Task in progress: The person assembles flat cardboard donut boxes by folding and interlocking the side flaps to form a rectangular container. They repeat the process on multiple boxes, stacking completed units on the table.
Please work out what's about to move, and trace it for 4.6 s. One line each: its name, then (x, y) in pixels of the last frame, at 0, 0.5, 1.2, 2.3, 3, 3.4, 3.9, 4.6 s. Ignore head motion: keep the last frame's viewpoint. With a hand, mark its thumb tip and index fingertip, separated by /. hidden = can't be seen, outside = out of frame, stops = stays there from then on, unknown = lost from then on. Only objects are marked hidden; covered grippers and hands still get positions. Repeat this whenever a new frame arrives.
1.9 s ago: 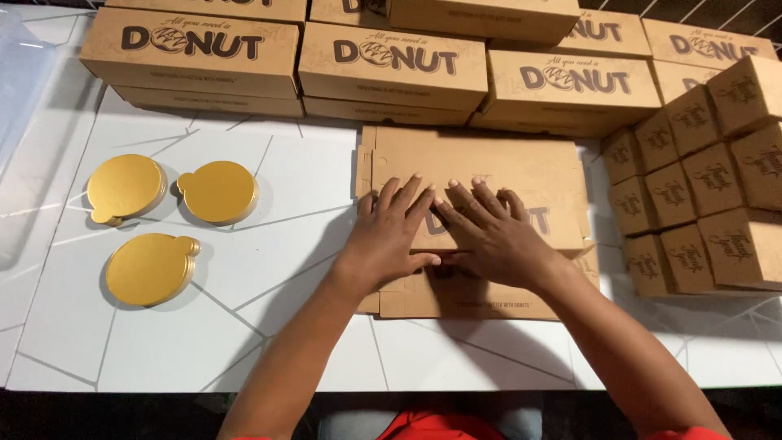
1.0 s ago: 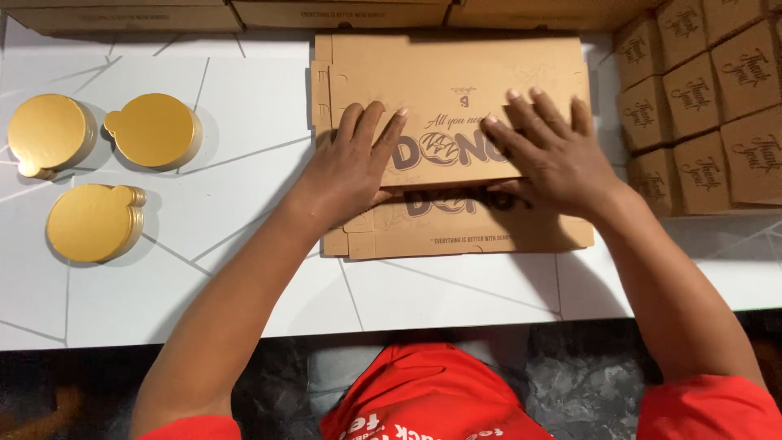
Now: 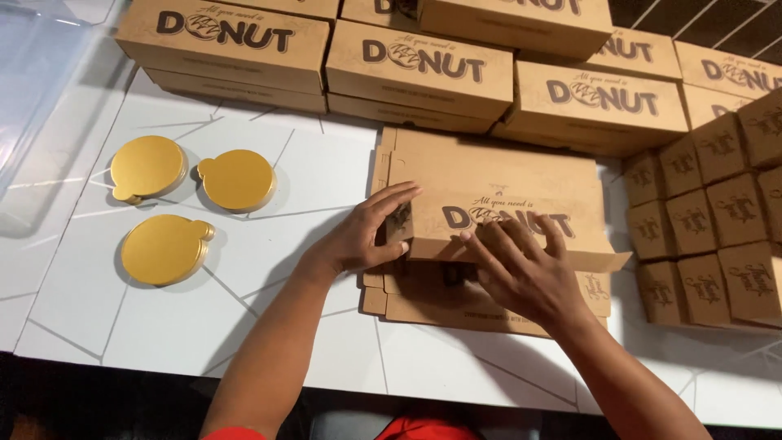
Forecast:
folded brown cardboard donut box: (507, 230) (499, 223) (489, 226) (502, 228) (495, 225) (499, 229) stops
left hand: (403, 251)/(421, 191) (404, 202)/(409, 184) (403, 201)/(405, 192) (420, 223)/(418, 213) (409, 210)/(403, 211) (403, 211)/(403, 210) (400, 210)/(401, 206) (402, 202)/(410, 186)
right hand: (484, 260)/(464, 233) (501, 196)/(508, 223) (427, 215)/(433, 215) (465, 233)/(463, 245) (434, 197)/(433, 214) (442, 212)/(437, 223) (413, 213)/(426, 200) (417, 215)/(430, 207)

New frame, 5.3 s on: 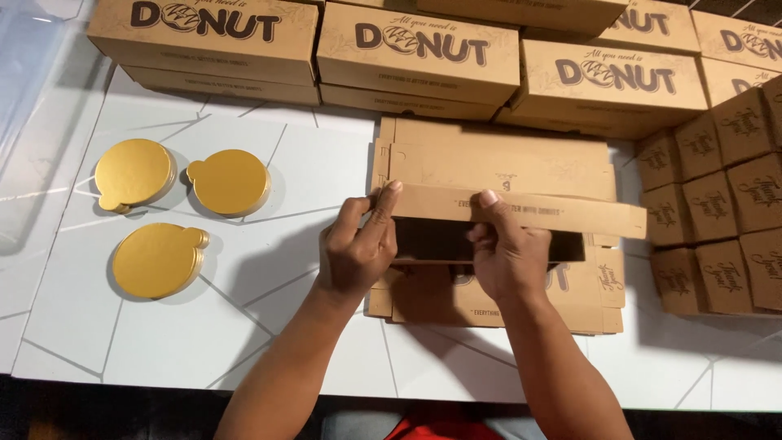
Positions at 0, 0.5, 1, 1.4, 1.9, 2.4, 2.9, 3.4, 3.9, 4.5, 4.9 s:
folded brown cardboard donut box: (491, 230) (473, 227) (444, 226) (452, 227) (468, 219) (462, 216) (451, 214) (474, 212) (463, 212) (441, 212) (436, 210)
left hand: (376, 202)/(396, 187) (338, 199)/(367, 167) (525, 203)/(545, 195) (542, 199)/(577, 188) (568, 219)/(582, 220) (557, 275)/(558, 270) (521, 236)/(528, 237) (552, 234)/(550, 243) (542, 234)/(533, 241) (494, 247)/(501, 212) (477, 241)/(499, 226)
right hand: (480, 194)/(490, 209) (600, 210)/(603, 232) (593, 233)/(579, 230) (556, 212)/(554, 208) (573, 212)/(570, 203) (573, 214)/(577, 208) (570, 225)/(575, 221) (576, 232)/(575, 225) (569, 234)/(573, 229) (562, 238)/(570, 234) (557, 236)/(569, 228)

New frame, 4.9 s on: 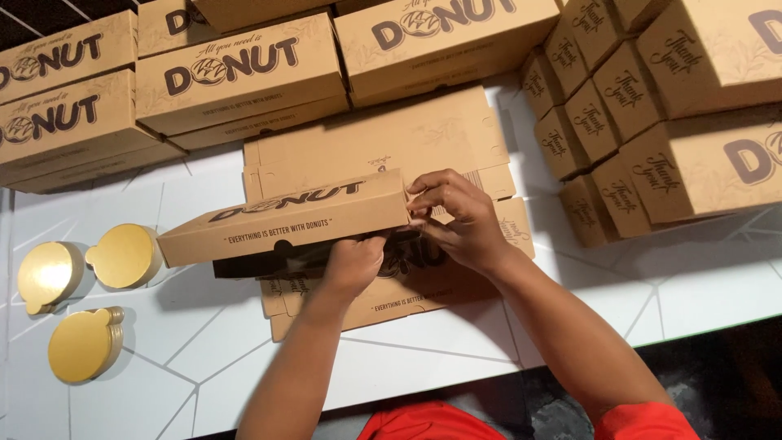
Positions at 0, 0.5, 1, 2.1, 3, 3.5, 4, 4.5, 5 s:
folded brown cardboard donut box: (296, 226) (293, 229) (288, 237) (291, 253) (304, 260) (298, 231) (296, 229) (292, 227) (285, 226)
left hand: (382, 233)/(394, 212) (384, 236)/(390, 212) (382, 247)/(381, 222) (393, 234)/(378, 206) (413, 248)/(397, 233) (400, 245)/(391, 253) (389, 243)/(387, 247) (388, 239)/(379, 241) (385, 243)/(380, 241)
right hand: (403, 219)/(410, 207) (404, 233)/(410, 183) (408, 237)/(417, 215) (410, 241)/(422, 235) (419, 232)/(425, 230) (413, 255)/(411, 225) (403, 252)/(405, 228) (401, 256)/(402, 224) (405, 251)/(400, 220)

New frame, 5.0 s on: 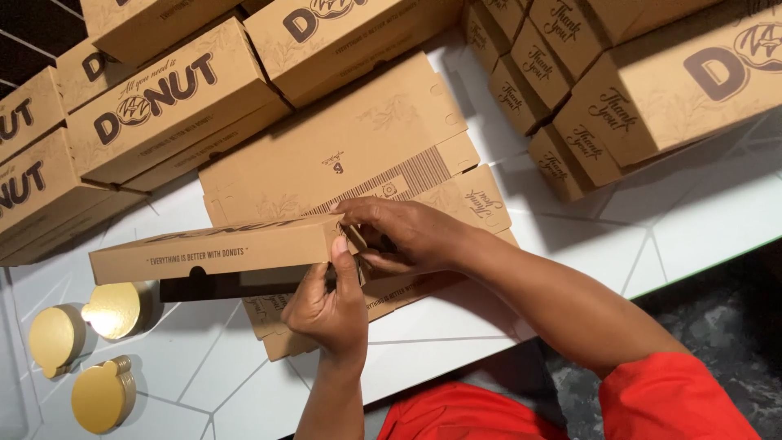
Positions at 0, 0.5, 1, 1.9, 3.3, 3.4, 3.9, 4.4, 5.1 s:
folded brown cardboard donut box: (226, 258) (240, 257) (239, 255) (243, 255) (279, 216) (282, 216) (277, 216) (288, 208) (290, 206)
left hand: (339, 249)/(333, 248) (363, 248)/(356, 261) (354, 240)/(357, 251) (359, 243)/(359, 248) (213, 291)/(187, 267) (227, 291)/(202, 269) (288, 255)/(243, 194) (283, 257)/(242, 192) (269, 267)/(226, 195)
right hand: (365, 251)/(349, 222) (371, 241)/(348, 197) (363, 249)/(340, 209) (366, 242)/(342, 207) (385, 200)/(359, 173) (394, 194)/(366, 173) (296, 253)/(273, 195) (343, 219)/(318, 166) (361, 210)/(334, 156)

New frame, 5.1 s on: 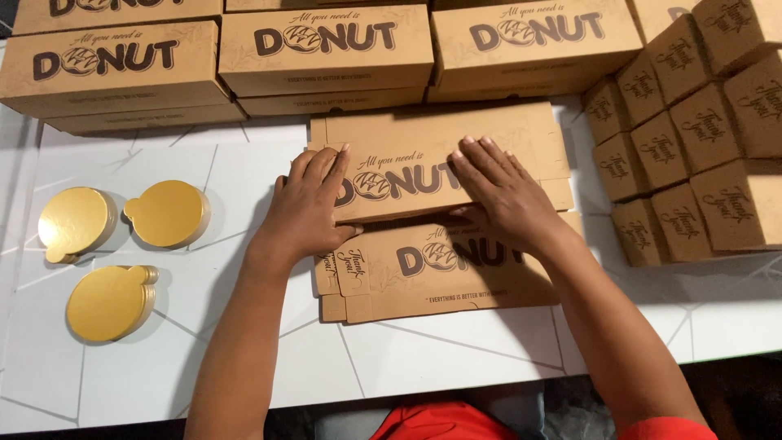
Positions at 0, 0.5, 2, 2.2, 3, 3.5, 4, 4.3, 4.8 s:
folded brown cardboard donut box: (397, 183) (391, 184) hidden outside stops
flat brown cardboard donut box blank: (445, 213) (445, 213) (445, 213) (445, 213) (449, 207) (482, 172) (457, 175) (443, 243) (447, 255)
left hand: (355, 231)/(345, 150) (324, 241)/(325, 167) (400, 320)/(410, 255) (405, 322)/(414, 261) (408, 302)/(410, 266) (352, 221)/(379, 210) (277, 85)/(344, 50) (341, 158)/(362, 142) (424, 198)/(425, 167)

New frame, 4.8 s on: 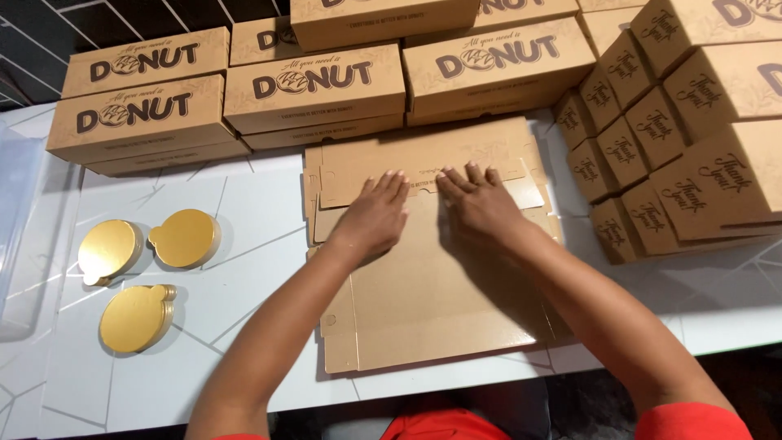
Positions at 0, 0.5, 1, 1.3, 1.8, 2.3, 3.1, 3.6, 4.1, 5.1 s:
flat brown cardboard donut box blank: (437, 266) (437, 269) (438, 269) (437, 265) (434, 266) (433, 235) (430, 234) (429, 236) (431, 220) (428, 224)
left hand: (405, 212)/(407, 184) (372, 212)/(373, 189) (359, 211)/(363, 188) (383, 203)/(379, 188) (403, 383)/(397, 318) (390, 289)/(398, 271) (399, 319)/(390, 274) (382, 308)/(385, 290) (383, 228)/(388, 213) (401, 262)/(386, 218)
right hand: (445, 201)/(439, 177) (478, 196)/(478, 171) (487, 196)/(482, 170) (461, 199)/(458, 176) (495, 361)/(472, 290) (490, 288)/(456, 270) (458, 316)/(446, 279) (505, 297)/(500, 274) (478, 214)/(485, 201) (464, 254)/(463, 212)

